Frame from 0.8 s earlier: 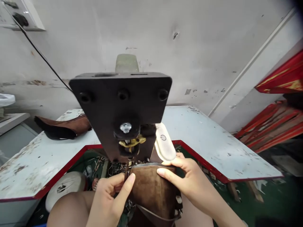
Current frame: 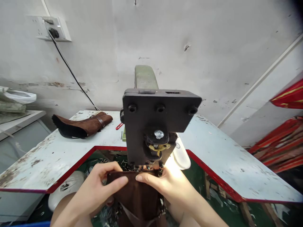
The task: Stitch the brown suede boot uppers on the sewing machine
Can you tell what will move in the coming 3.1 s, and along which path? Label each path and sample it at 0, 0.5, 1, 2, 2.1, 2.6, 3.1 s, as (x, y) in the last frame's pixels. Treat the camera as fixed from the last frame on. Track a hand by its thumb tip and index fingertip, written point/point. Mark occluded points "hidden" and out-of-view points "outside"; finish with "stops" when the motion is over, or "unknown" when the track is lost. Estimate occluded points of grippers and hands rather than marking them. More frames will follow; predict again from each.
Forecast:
brown suede boot upper: (136, 201) (144, 199) (132, 199) (112, 203) (117, 204) (122, 207) (141, 204)
left hand: (128, 178)/(127, 182) (126, 177)/(120, 197) (127, 178)/(123, 175) (136, 181)/(132, 181) (137, 182)/(133, 183) (134, 182)/(127, 187) (136, 173)/(127, 190)
right hand: (136, 175)/(135, 165) (161, 168)/(173, 170) (150, 168)/(153, 177) (142, 179)/(141, 192) (144, 179)/(146, 194) (143, 174)/(149, 191) (153, 178)/(157, 177)

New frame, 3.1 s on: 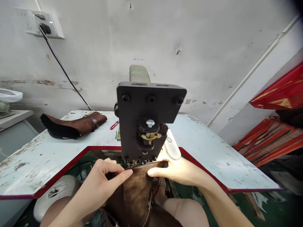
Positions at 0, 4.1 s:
brown suede boot upper: (135, 199) (106, 219)
right hand: (146, 173)/(150, 172) (127, 163)/(126, 164)

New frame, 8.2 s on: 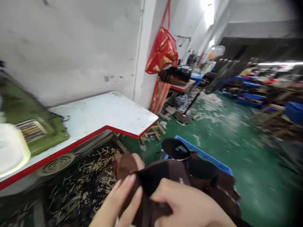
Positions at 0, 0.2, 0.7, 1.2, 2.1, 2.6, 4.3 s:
brown suede boot upper: (149, 186) (73, 218) (28, 225) (20, 224) outside outside outside
right hand: (160, 218)/(158, 218) (77, 226)/(87, 217) (38, 192)/(56, 195) (30, 188)/(48, 188) outside outside (10, 210)/(40, 196)

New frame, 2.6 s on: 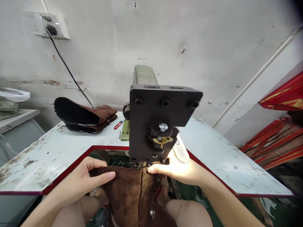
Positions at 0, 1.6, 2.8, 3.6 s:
brown suede boot upper: (133, 197) (140, 204) (124, 197) (134, 200)
left hand: (116, 173)/(111, 184) (142, 171)/(130, 186) (107, 179)/(91, 199) (137, 174)/(122, 195)
right hand: (147, 168)/(147, 166) (154, 180)/(163, 184) (146, 172)/(165, 176) (145, 175)/(151, 188)

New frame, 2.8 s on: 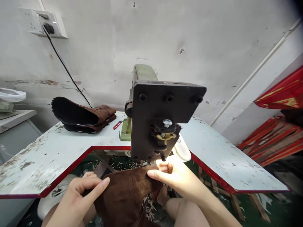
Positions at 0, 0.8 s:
brown suede boot upper: (125, 197) (136, 199)
left hand: (108, 179)/(91, 200) (138, 173)/(124, 195)
right hand: (147, 171)/(166, 174) (147, 174)/(153, 187)

